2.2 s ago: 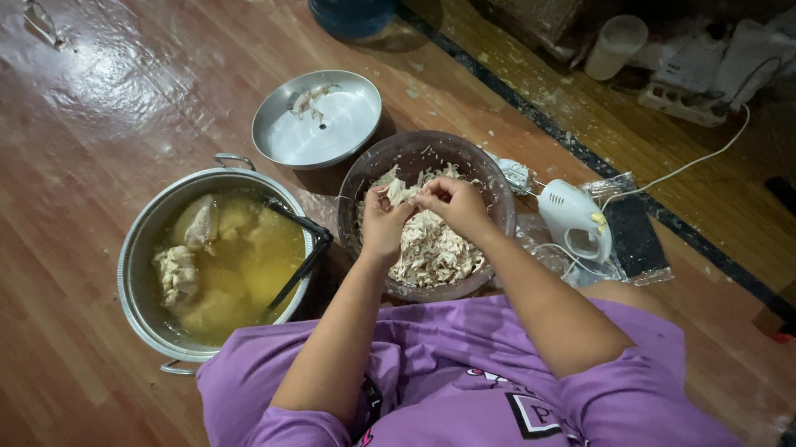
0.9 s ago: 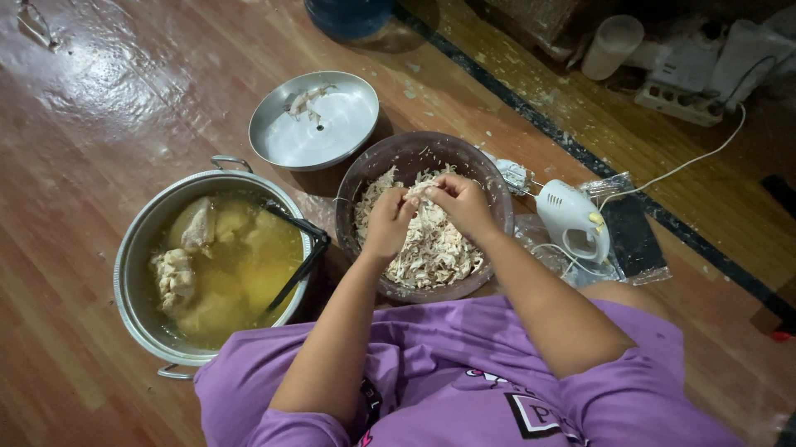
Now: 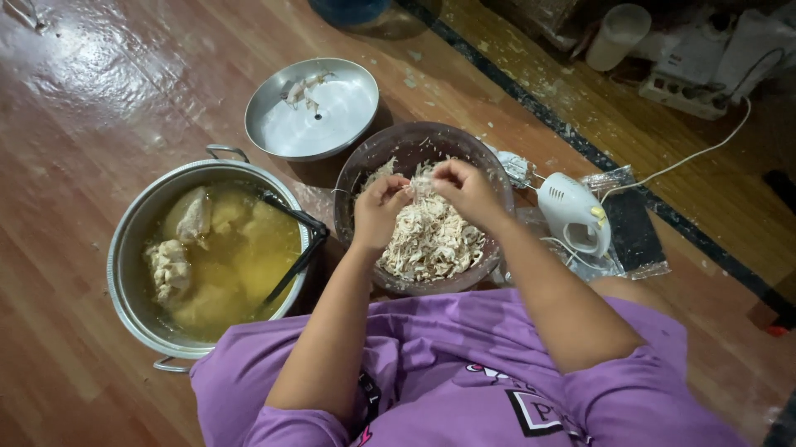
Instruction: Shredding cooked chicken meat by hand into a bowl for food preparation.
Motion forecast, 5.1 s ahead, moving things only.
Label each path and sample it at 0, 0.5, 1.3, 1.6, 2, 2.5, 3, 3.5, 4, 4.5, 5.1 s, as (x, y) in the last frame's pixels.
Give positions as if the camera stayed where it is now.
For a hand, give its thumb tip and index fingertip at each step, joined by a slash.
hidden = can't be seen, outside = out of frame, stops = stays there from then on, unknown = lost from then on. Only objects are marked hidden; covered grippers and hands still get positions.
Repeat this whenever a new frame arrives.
pile of shredded chicken: (428, 233) (428, 233) (413, 209) (415, 210) (406, 205) (406, 205) (410, 214) (407, 210) (426, 230) stops
piece of cooked chicken: hidden hidden hidden hidden hidden hidden hidden hidden (401, 194) (439, 189) (435, 195)
left hand: (407, 192)/(406, 184) (407, 199)/(391, 182) (364, 204)/(368, 196) (362, 199)/(365, 195) (362, 196)/(363, 194) (385, 194)/(381, 195) (381, 229)/(381, 222) (377, 222)/(370, 220) (393, 205)/(387, 201) (442, 204)/(431, 183) (447, 208)/(436, 193)
right hand: (434, 189)/(433, 181) (421, 200)/(424, 193) (428, 215)/(422, 206) (440, 192)/(440, 184) (432, 170)/(433, 162) (390, 191)/(386, 184) (424, 191)/(420, 189) (381, 188)/(377, 173) (415, 189)/(412, 184) (448, 203)/(454, 185) (448, 202)/(450, 193)

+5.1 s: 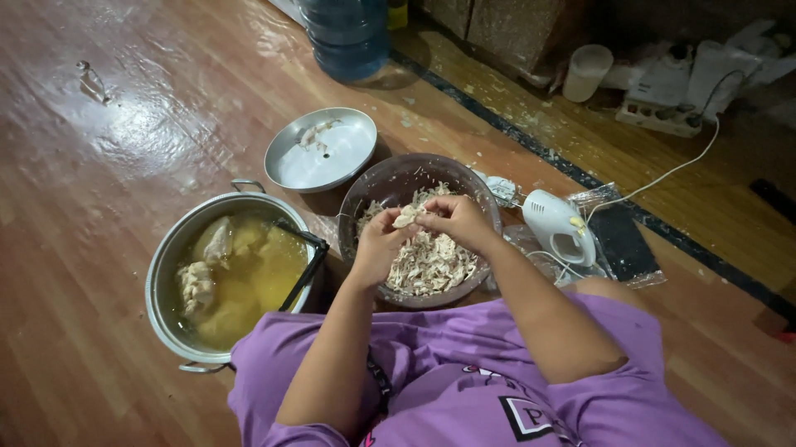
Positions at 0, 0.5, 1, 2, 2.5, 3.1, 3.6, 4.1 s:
piece of cooked chicken: (409, 216) (402, 217) (393, 215) (389, 216) stops
left hand: (419, 227)/(410, 214) (395, 231)/(396, 218) (396, 223)/(394, 217) (384, 219)/(388, 230) (384, 221)/(384, 216) (385, 224)/(382, 222) (387, 229)/(382, 218) (385, 225)/(374, 213)
right hand: (420, 221)/(422, 214) (429, 216)/(420, 206) (405, 213)/(405, 212) (403, 216)/(408, 218) (399, 216)/(401, 215) (409, 216)/(404, 212) (394, 230)/(395, 224) (397, 225)/(402, 215)

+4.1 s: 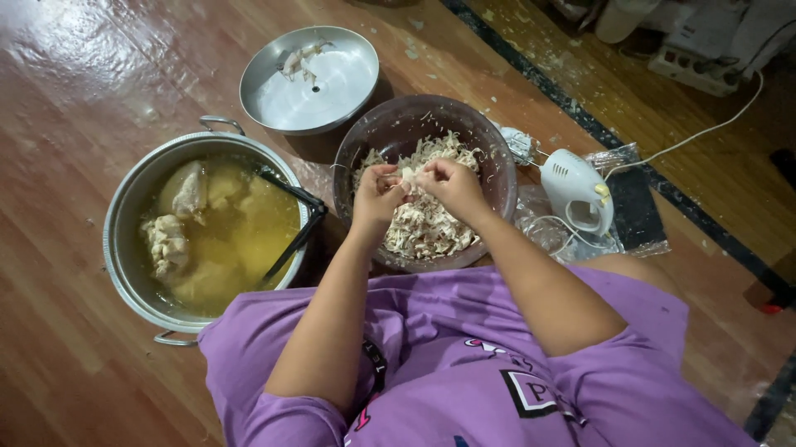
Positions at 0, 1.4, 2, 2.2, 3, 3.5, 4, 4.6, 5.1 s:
pile of shredded chicken: (425, 215) (430, 197) (414, 185) (399, 186) (397, 184) (416, 174) (430, 206) stops
left hand: (405, 183)/(391, 167) (391, 187)/(386, 170) (390, 208)/(389, 206) (405, 234)/(402, 233) (382, 230)/(372, 228) (371, 225)/(364, 223) (410, 164)/(408, 151) (413, 166)/(414, 157) (419, 176)/(407, 162)
right hand: (419, 184)/(424, 172) (418, 253)/(409, 249) (405, 215)/(409, 214) (376, 142)/(376, 135) (408, 189)/(402, 171) (362, 201)/(359, 193) (428, 164)/(427, 144) (431, 161)/(430, 153) (431, 162)/(427, 157)

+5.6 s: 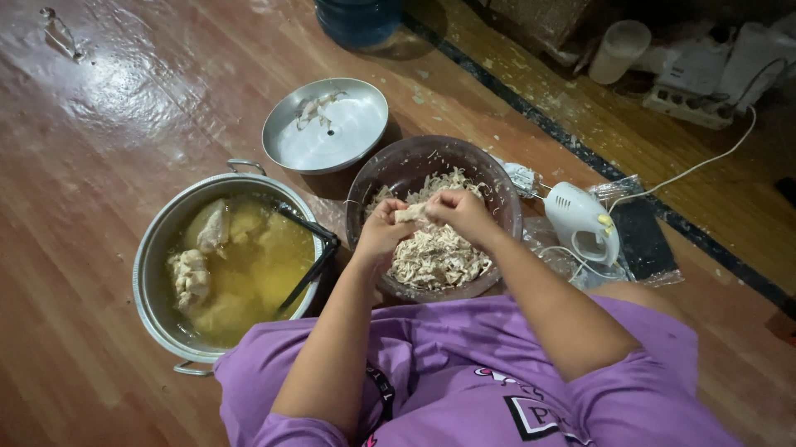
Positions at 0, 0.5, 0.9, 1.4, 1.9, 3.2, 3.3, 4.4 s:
left hand: (419, 225)/(404, 208) (416, 219)/(412, 207) (414, 219)/(403, 207) (406, 212)/(408, 209) (399, 207)/(406, 207) (406, 214)/(407, 212) (409, 216)/(410, 211) (401, 215)/(402, 213)
right hand: (429, 211)/(429, 211) (435, 204)/(431, 200) (431, 208)/(430, 202) (425, 214)/(421, 208) (441, 200)/(436, 194) (424, 207)/(425, 202) stops

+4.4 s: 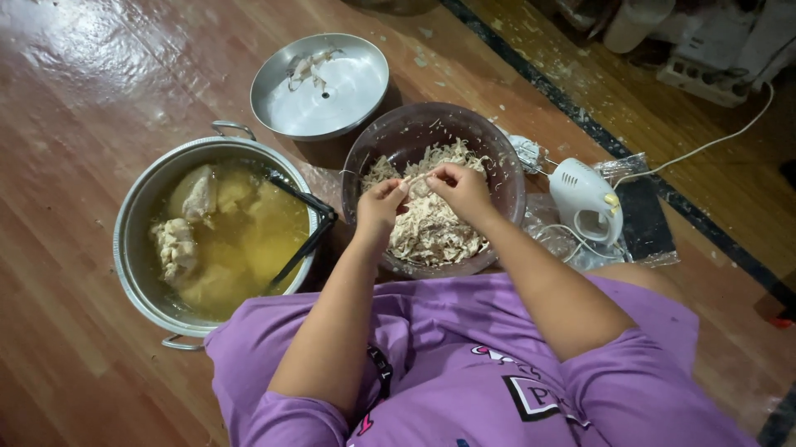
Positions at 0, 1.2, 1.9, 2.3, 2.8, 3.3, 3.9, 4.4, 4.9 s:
pile of shredded chicken: (432, 221) (432, 221) (432, 221) (418, 191) (416, 201) (436, 217) stops
piece of cooked chicken: hidden hidden hidden hidden (387, 156) (430, 186) (430, 189) (422, 184) (421, 186)
left hand: (404, 186)/(405, 184) (389, 208)/(389, 202) (408, 239)/(395, 240) (397, 233)/(378, 231) (392, 219)/(377, 221) (430, 189)/(430, 181) (428, 192)/(430, 189) (420, 188)/(421, 184) (422, 193)/(413, 182)
right hand: (429, 184)/(428, 179) (429, 215)/(427, 206) (348, 103)/(348, 83) (369, 171)/(373, 161) (394, 162)/(392, 158) (441, 190)/(448, 183) (441, 195)/(442, 188) (432, 191)/(433, 185) (434, 189)/(434, 177)

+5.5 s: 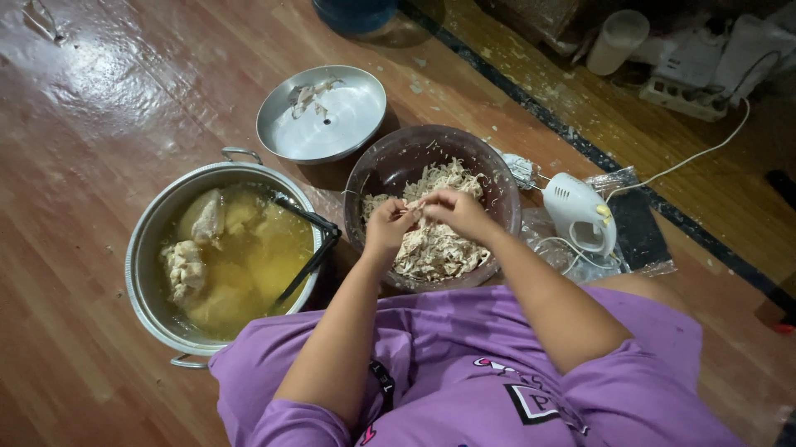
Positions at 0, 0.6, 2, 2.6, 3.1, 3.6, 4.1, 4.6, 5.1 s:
pile of shredded chicken: (434, 236) (434, 236) (431, 230) (423, 211) (434, 236) stops
clump of cooked chicken: hidden hidden hidden hidden (415, 191) (429, 203) (414, 205) (409, 200) (406, 201)
left hand: (413, 211)/(405, 209) (407, 205)/(411, 211) (393, 216)/(394, 207) (396, 258)/(393, 255) (415, 213)/(404, 207) (419, 212)/(415, 211) (416, 213)/(410, 202) (424, 219)/(412, 198) (413, 210)/(406, 204)
right hand: (432, 210)/(424, 203) (422, 217)/(425, 213) (438, 190)/(439, 175) (368, 218)/(365, 213) (420, 193)/(423, 179) (453, 213)/(441, 186) (438, 205)/(437, 190) (433, 218)/(432, 208) (436, 203)/(437, 205)

